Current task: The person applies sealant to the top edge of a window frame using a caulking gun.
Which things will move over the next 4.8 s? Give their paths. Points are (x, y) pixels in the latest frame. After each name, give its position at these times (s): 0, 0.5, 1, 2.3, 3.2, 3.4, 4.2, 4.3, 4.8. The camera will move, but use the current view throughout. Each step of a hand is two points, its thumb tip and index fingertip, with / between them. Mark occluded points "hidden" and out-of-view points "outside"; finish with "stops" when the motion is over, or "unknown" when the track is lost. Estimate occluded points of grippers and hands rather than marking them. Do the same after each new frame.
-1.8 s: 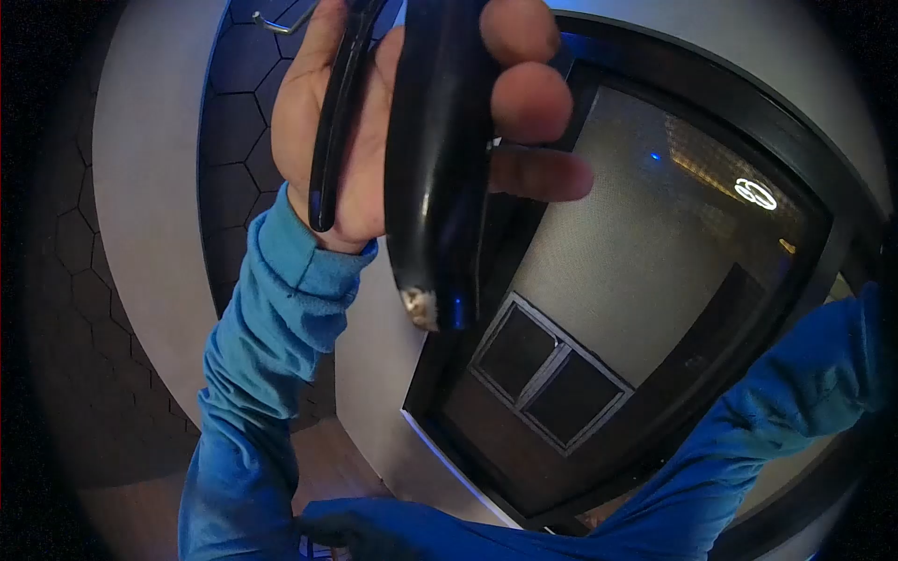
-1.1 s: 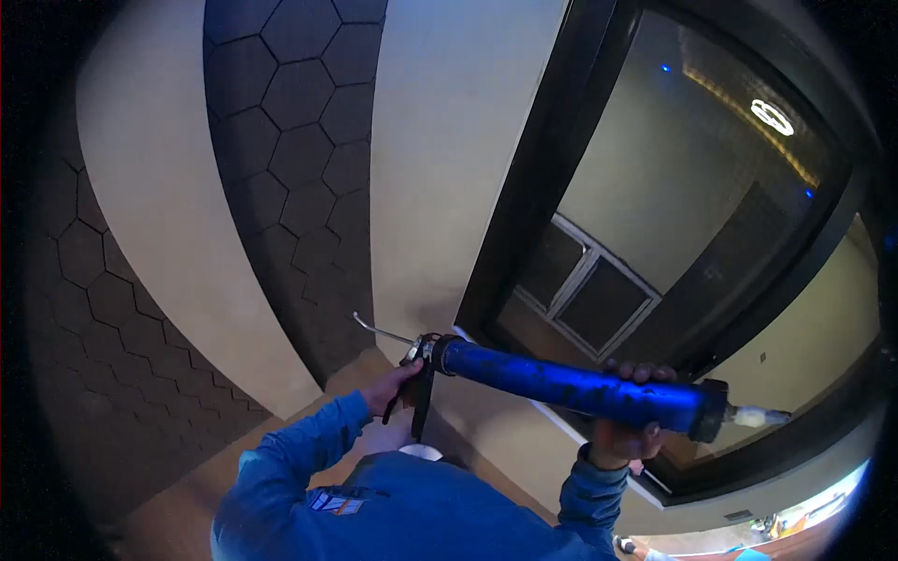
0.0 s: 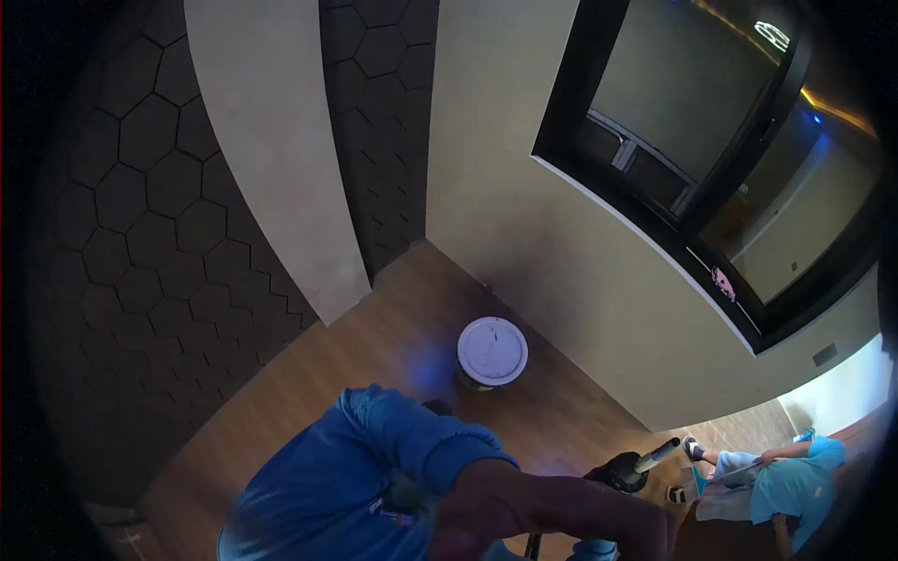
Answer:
blue caulking gun: (596, 487) (543, 353) (499, 147) (693, 343) (754, 343) (744, 361) (608, 207) (598, 172) (638, 94)
left hand: (405, 519)/outside (542, 345)/(559, 300) (499, 151)/(511, 140) (704, 287)/(702, 292) (717, 266)/(717, 266) (717, 263)/(717, 261) (630, 193)/(634, 194) (617, 155)/(625, 157) (605, 31)/(621, 43)
right hand: (591, 492)/(609, 469) (539, 376)/(547, 348) (500, 151)/(500, 146) (697, 335)/(696, 339) (750, 347)/(757, 326) (738, 359)/(742, 347) (620, 283)/(627, 292) (603, 262)/(609, 268) (661, 227)/(663, 220)

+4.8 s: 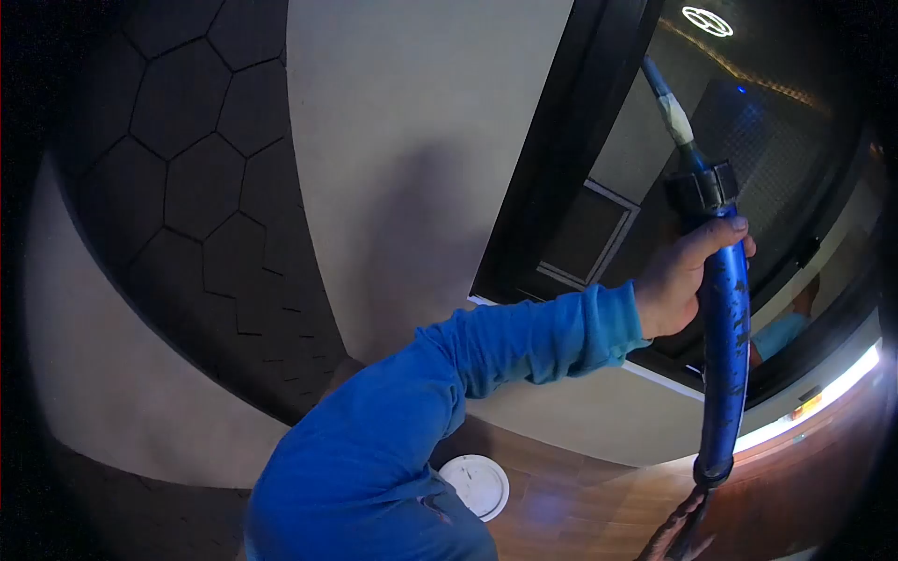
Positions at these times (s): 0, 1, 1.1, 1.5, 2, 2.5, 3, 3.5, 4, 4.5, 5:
blue caulking gun: (725, 337) (734, 125) (738, 121) (750, 114) (756, 110) (763, 112) (775, 127) (601, 420) (527, 481) outside outside
left hand: (737, 226)/(741, 235) (622, 29)/(668, 41) (628, 25)/(674, 39) (629, 19)/(682, 30) (616, 17)/(668, 23) (626, 16)/(679, 27) (619, 34)/(674, 38) (525, 326)/(568, 323) (526, 439)/(529, 440) (605, 551)/(604, 542) outside
right hand: (703, 542)/(701, 496) (592, 522)/(590, 474) (585, 519)/(583, 474) (562, 517)/(558, 476) (543, 518)/(537, 482) (520, 515)/(514, 484) (501, 509)/(494, 483) (517, 497)/(508, 476) (585, 505)/(570, 492) outside outside

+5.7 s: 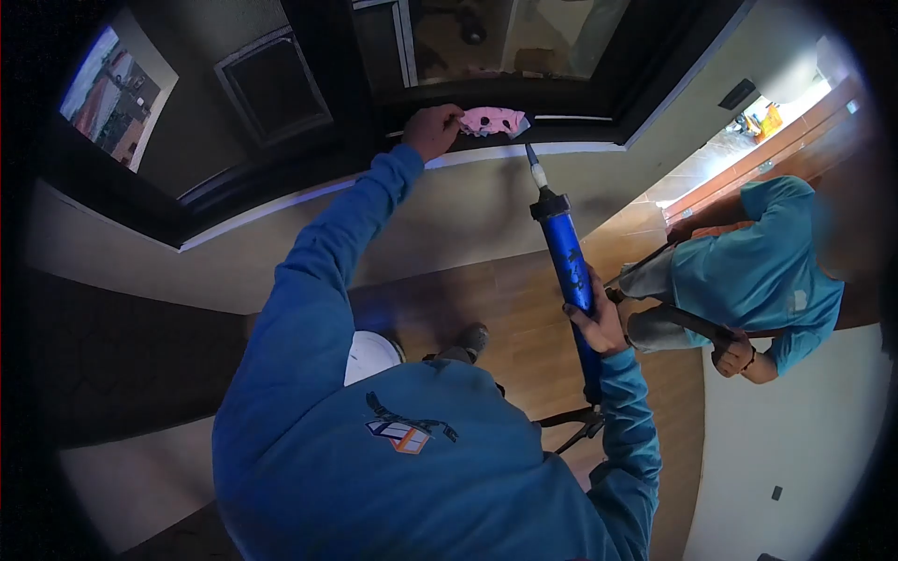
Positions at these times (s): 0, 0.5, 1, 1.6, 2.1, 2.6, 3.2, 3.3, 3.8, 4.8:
blue caulking gun: (578, 297) (589, 246) (603, 372) (558, 455) (542, 313) (555, 332) (569, 354) (571, 369) (550, 426) (552, 358)
left hand: (458, 124)/(460, 118) (475, 116)/(472, 113) (464, 150)/(455, 145) (467, 315)/(462, 309) (459, 124)/(456, 118) (464, 114)/(462, 114) (510, 210)/(509, 201) (547, 290)/(549, 276) (584, 379)/(586, 365) (550, 256)/(576, 274)
right hand: (570, 310)/(587, 270) (582, 259)/(599, 214) (601, 388)/(607, 352) (562, 470)/(549, 445) (545, 299)/(531, 301) unknown

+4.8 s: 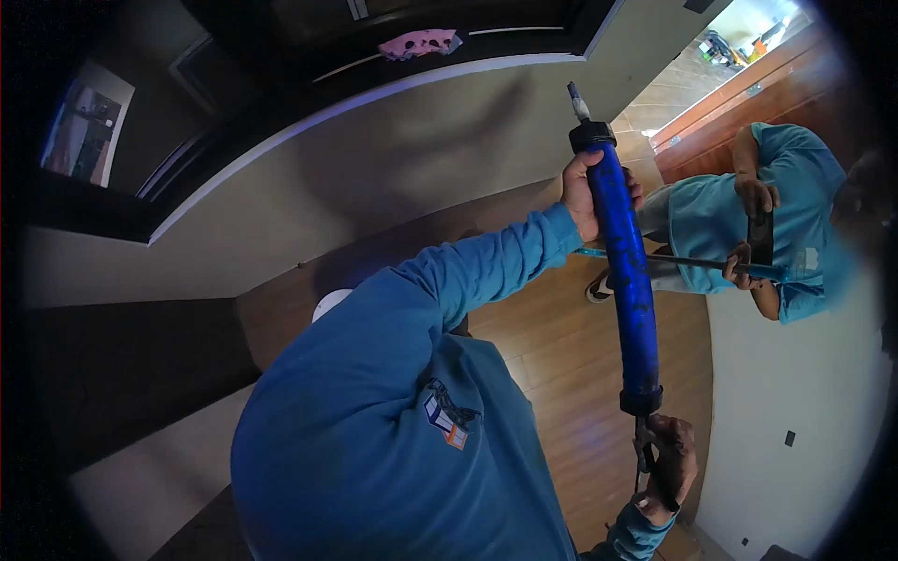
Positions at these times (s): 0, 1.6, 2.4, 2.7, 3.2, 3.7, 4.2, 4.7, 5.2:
blue caulking gun: (627, 266) (614, 103) (618, 108) (620, 107) (615, 104) (618, 110) (610, 103) (610, 98) (608, 91)
left hand: (594, 151)/(624, 173) (570, 61)/(598, 73) (575, 73)/(607, 82) (574, 69)/(606, 77) (571, 69)/(606, 76) stops
right hand: (638, 497)/(678, 418) (754, 228)/(777, 244) (731, 176)/(757, 199) (750, 175)/(773, 202) (755, 161)/(780, 198) (739, 171)/(758, 194) (751, 139)/(774, 181) (802, 121)/(787, 167) (754, 111)/(747, 129)

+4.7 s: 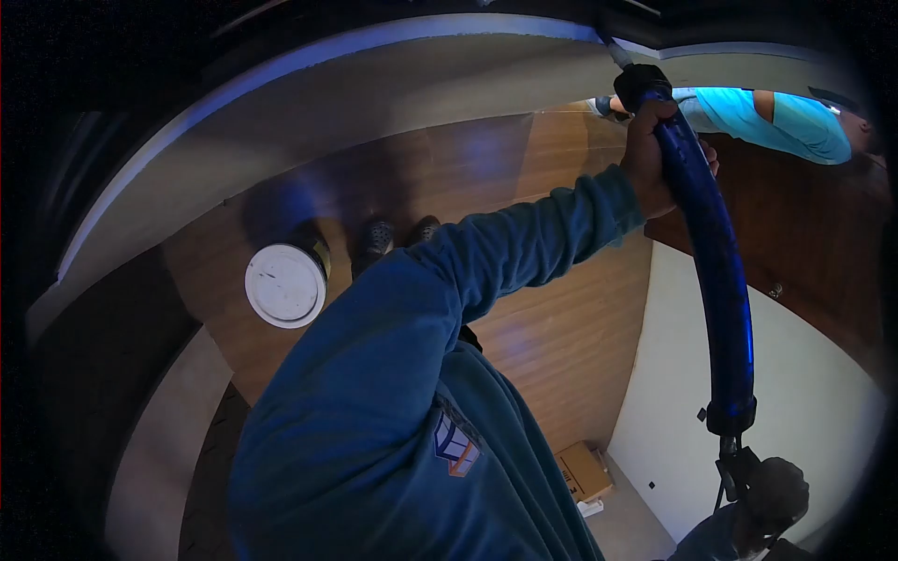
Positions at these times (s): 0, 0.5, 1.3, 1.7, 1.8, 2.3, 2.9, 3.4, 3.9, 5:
blue caulking gun: (717, 250) (723, 249) (736, 246) (731, 250) (727, 249) (735, 270) (749, 325) (756, 343) (776, 357) (793, 351)
left hand: (666, 101)/(701, 136) (669, 98)/(701, 134) (681, 94)/(703, 127) (681, 92)/(703, 129) (678, 89)/(704, 128) (674, 77)/(699, 118) (673, 58)/(694, 101) (670, 51)/(698, 98) (692, 46)/(712, 99) (675, 35)/(708, 100)
right hand: (795, 513)/(769, 501) (776, 507)/(778, 471) (795, 490)/(784, 464) (792, 454)/(789, 441) (788, 460)/(784, 444) (806, 504)/(793, 489) outside/(780, 521) (755, 560)/(777, 529) unknown

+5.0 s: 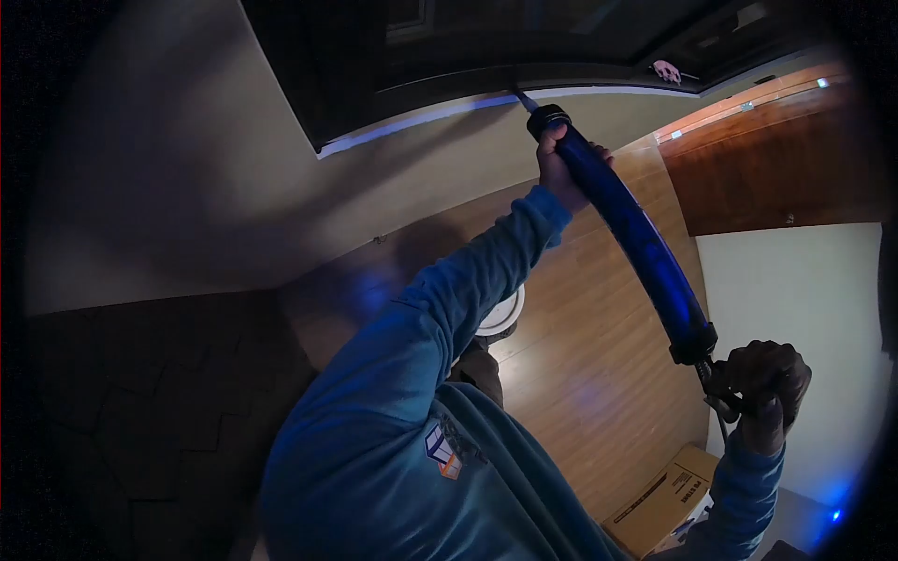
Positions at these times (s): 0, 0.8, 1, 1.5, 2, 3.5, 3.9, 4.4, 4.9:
blue caulking gun: (631, 227) (629, 233) (632, 225) (627, 218) (629, 205) (603, 213) (601, 234) (634, 313) (725, 316)
left hand: (556, 126)/(594, 145) (546, 124)/(583, 142) (548, 124)/(582, 142) (558, 122)/(587, 144) (557, 122)/(586, 144) (543, 122)/(564, 152) (564, 144)/(571, 161) (654, 266)/(649, 264) (729, 320)/(734, 299)
right hand: (772, 402)/(755, 376) (766, 407)/(754, 392) (764, 392)/(760, 385) (745, 369)/(760, 384) (733, 344)/(732, 338) (737, 350)/(718, 329) (714, 355)/(694, 337) (671, 419)/(663, 404) (731, 384)/(730, 379)

